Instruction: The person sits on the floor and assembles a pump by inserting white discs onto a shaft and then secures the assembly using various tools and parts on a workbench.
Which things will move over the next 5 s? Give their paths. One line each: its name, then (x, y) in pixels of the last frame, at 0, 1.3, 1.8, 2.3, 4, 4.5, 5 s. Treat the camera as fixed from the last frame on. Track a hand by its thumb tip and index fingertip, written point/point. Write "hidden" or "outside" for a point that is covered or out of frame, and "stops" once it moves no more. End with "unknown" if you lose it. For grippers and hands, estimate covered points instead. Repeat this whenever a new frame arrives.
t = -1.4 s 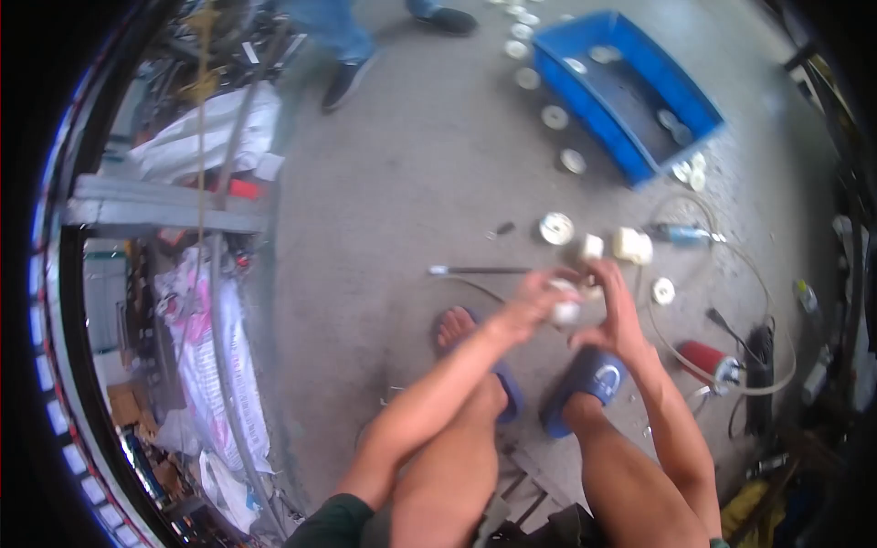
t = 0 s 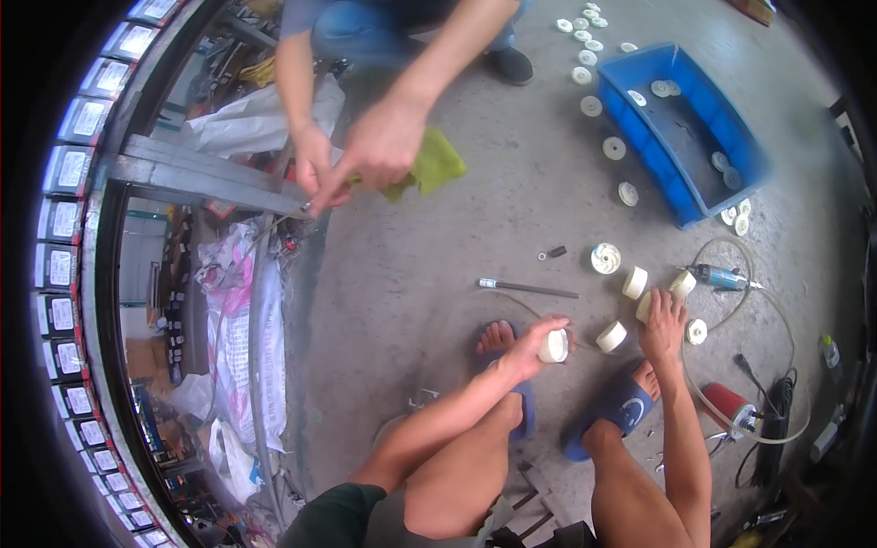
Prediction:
white round pump housing: (552, 345) (534, 331) (543, 322) (548, 321) hidden (548, 355) (526, 362)
white round pump housing: (647, 307) (657, 320) (670, 305) (676, 305) hidden (664, 329) (656, 333)
left hand: (562, 320)/(570, 322) (550, 330)/(538, 326) (555, 324)/(541, 318) (559, 325)/(546, 319) (308, 417)/(307, 413) (573, 352)/(574, 341) (538, 335)/(542, 341)
right hand: (647, 325)/(656, 288) (651, 326)/(664, 301) (660, 310)/(673, 284) (670, 310)/(685, 286) (627, 320)/(644, 290) (647, 342)/(680, 312) (648, 334)/(671, 312)

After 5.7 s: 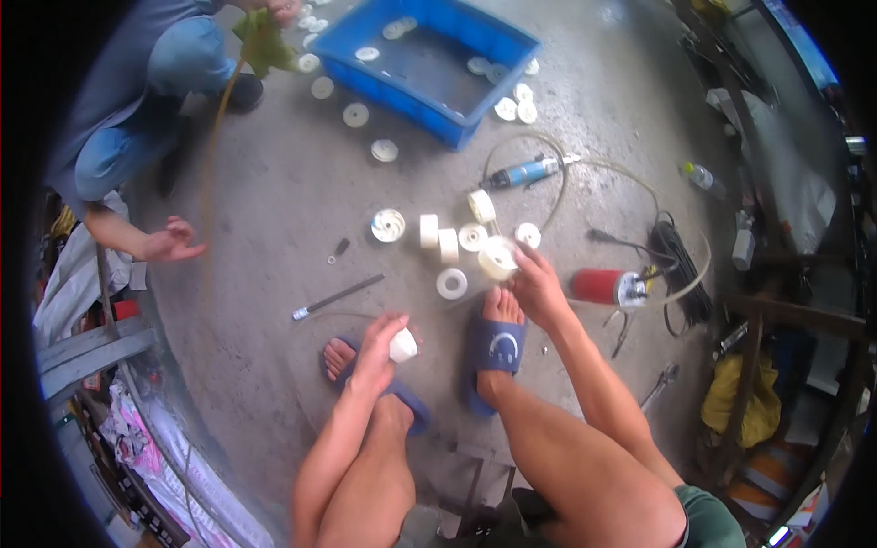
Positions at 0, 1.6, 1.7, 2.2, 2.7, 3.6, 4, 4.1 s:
dark metal shaft with silver end: (338, 297) (375, 310) (368, 304) (448, 231) (436, 277) (469, 293) (479, 308) (478, 315)
white round pump housing: (401, 344) (329, 356) (320, 354) (373, 302) (361, 325) (397, 287) (382, 274) (382, 274)
left hand: (403, 318)/(407, 318) (309, 336)/(323, 330) (305, 329)/(320, 326) (359, 263)/(372, 266) (365, 296)/(361, 295) (413, 286)/(400, 268) (452, 260)/(461, 220) (455, 272)/(446, 223)
right hand: (517, 249)/(505, 238) (386, 314)/(387, 305) (394, 323)/(392, 315) (468, 164)/(459, 223) (422, 237)/(407, 272) (463, 295)/(480, 303) (477, 317)/(480, 312) (469, 310)/(475, 293)

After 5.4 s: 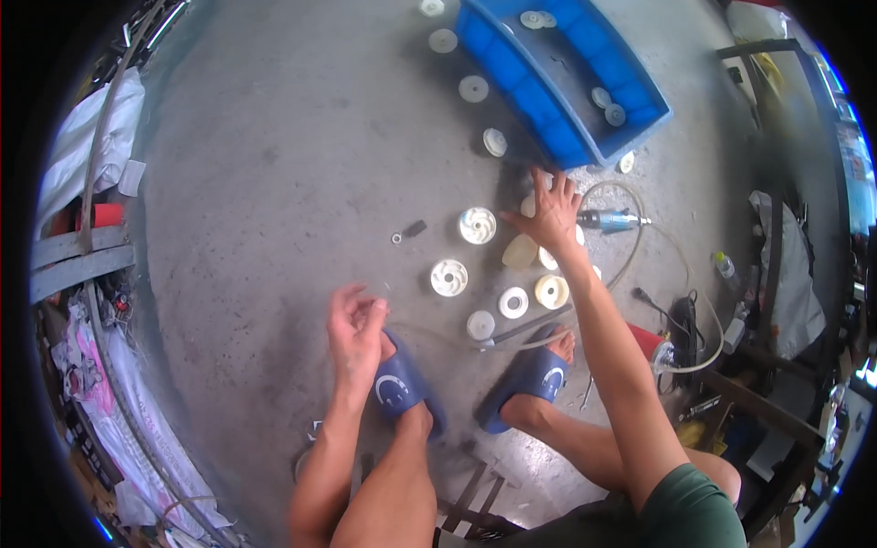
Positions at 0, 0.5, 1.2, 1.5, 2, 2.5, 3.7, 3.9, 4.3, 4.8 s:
dark metal shaft with silver end: (528, 326) (528, 326) (528, 326) (528, 326) (528, 326) (528, 326) (614, 287) (597, 285) (574, 297) (575, 304)
white round pump housing: (519, 252) (519, 252) (535, 238) (546, 214) (629, 191) (517, 242) (451, 305) (479, 305) (466, 311) (483, 308)
white round pump housing: (532, 205) (434, 280) (413, 302) (410, 288) stops
left hand: (389, 302)/(374, 284) (436, 250)/(453, 255) (424, 296)/(391, 272) (376, 295)/(350, 282) (365, 284)/(345, 273) (445, 270)/(428, 246) (453, 275)/(466, 278) (490, 271)/(492, 269) (488, 282)/(483, 280) (503, 273)/(500, 278)
right hand: (520, 215)/(539, 170) (521, 300)/(528, 294) (522, 250)/(548, 203) (537, 221)/(566, 182) (549, 216)/(576, 182) (508, 263)/(527, 220) (580, 265)/(596, 292) (623, 234)/(608, 282) (593, 252)/(581, 293) (583, 267)/(567, 304)

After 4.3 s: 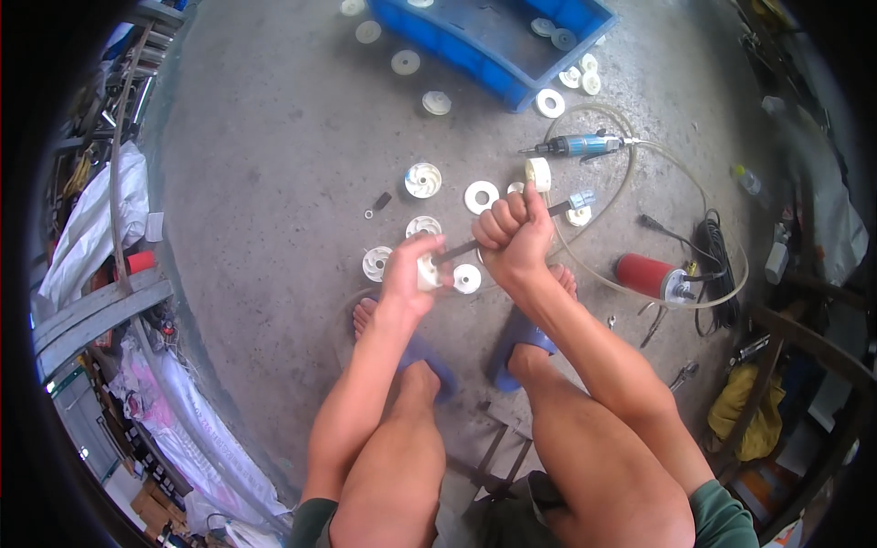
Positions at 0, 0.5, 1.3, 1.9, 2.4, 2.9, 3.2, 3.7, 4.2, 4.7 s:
dark metal shaft with silver end: (514, 230) (522, 238) (549, 257) (499, 298) (519, 270) (528, 280) (552, 271) (556, 270) (552, 268) (560, 270)
white round pump housing: (430, 270) (452, 264) (467, 268) (471, 226) stops
white round pump housing: (423, 179) (423, 179) (423, 179) (423, 177) (430, 172) (424, 185) (383, 113) (408, 127) (395, 137) (441, 146)
left hand: (437, 237)/(434, 237) (455, 225)/(455, 231) (473, 238)/(475, 240) (434, 186)/(432, 152) (438, 196)/(441, 172) (432, 197)/(427, 170) (418, 141)/(363, 102) (426, 154)/(382, 118) (421, 157)/(365, 114) (449, 165)/(411, 121)
right hand: (530, 180)/(527, 225) (524, 198)/(519, 240) (575, 225)/(572, 249) (488, 276)/(490, 296) (508, 262)/(512, 286) (523, 272)/(529, 290) (537, 257)/(541, 279) (547, 253)/(547, 275) stops

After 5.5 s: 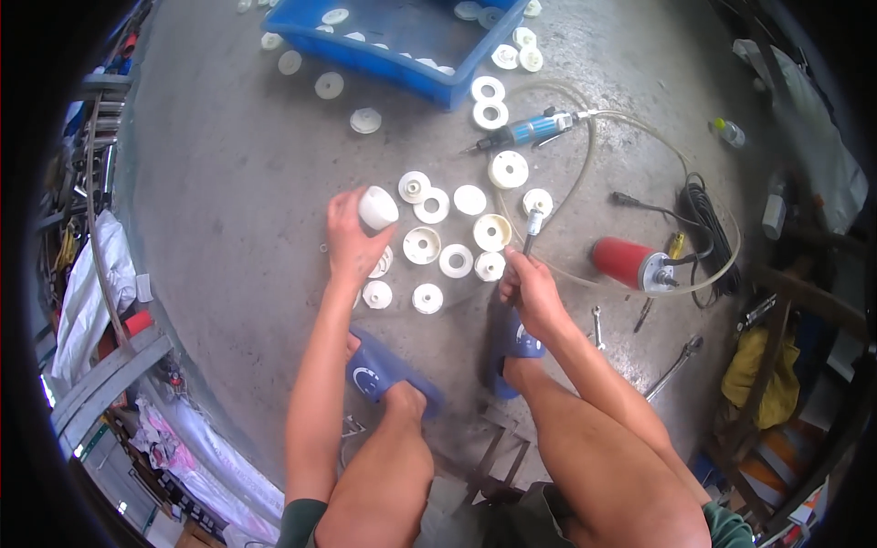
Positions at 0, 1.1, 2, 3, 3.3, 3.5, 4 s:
dark metal shaft with silver end: (525, 260) (465, 310) (406, 261) (296, 231) (335, 238) (343, 242) (330, 264)
blue plastic bin: (397, 32) (397, 32) (397, 32) (386, 5) (385, 42) (375, 69) (383, 75)
white round pump housing: (346, 291) (346, 291) (318, 295) (333, 230) (360, 221) (364, 225) (352, 248)
white round pump housing: (377, 208) (363, 180) stops
white impeller disc: hidden hidden hidden hidden hidden (430, 115) (407, 119)
left hand: (391, 229)/(370, 190) (383, 338)/(369, 312) (334, 315)/(309, 296) (294, 208)/(327, 217) (352, 217)/(355, 220) (364, 229)/(364, 226) (347, 252)/(349, 248)
right hand: (509, 246)/(508, 267) (451, 279)/(452, 299) (434, 227)/(418, 248) (416, 72)/(429, 54) (490, 104)/(483, 94) (505, 117)/(497, 103) (413, 126)/(413, 101)

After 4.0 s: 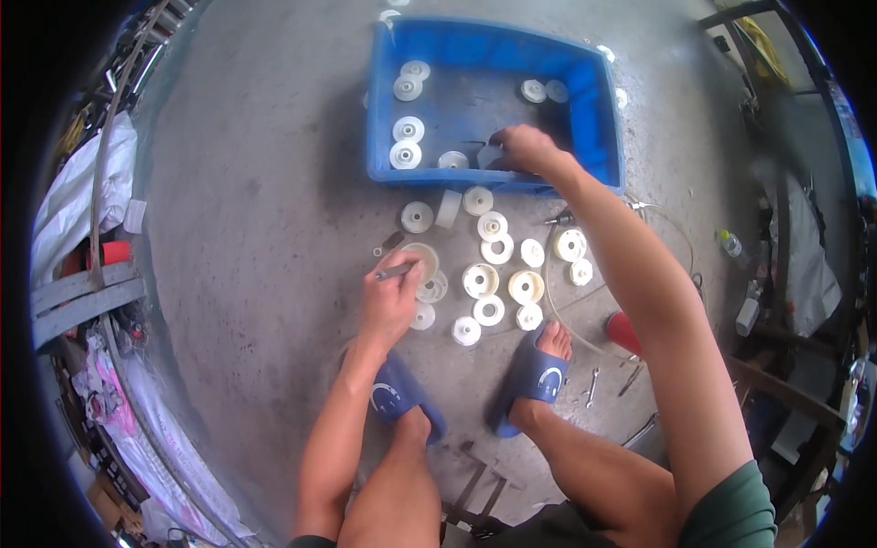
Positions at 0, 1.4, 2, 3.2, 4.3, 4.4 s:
dark metal shaft with silver end: (393, 273) (407, 279) (399, 327) (382, 314) (410, 310) (403, 311)
white round pump housing: (432, 285) (432, 285) (432, 285) (423, 286) (385, 314) (382, 314)
white round pump housing: (418, 263) hidden (386, 320) (390, 312) (380, 312) (377, 312)
white impeller disc: (491, 158) (400, 264) (388, 332) hidden hidden hidden
left hand: (417, 266)/(417, 262) (407, 290)/(402, 286) (396, 329)/(379, 295) (411, 319)/(400, 292) (416, 320)/(371, 283) (419, 329)/(368, 284)
right hand: (493, 166)/(496, 143) (425, 270)/(388, 248) (425, 348)/(388, 331) (449, 292)/(418, 262) (399, 339)/(378, 310) (395, 342)/(382, 319)

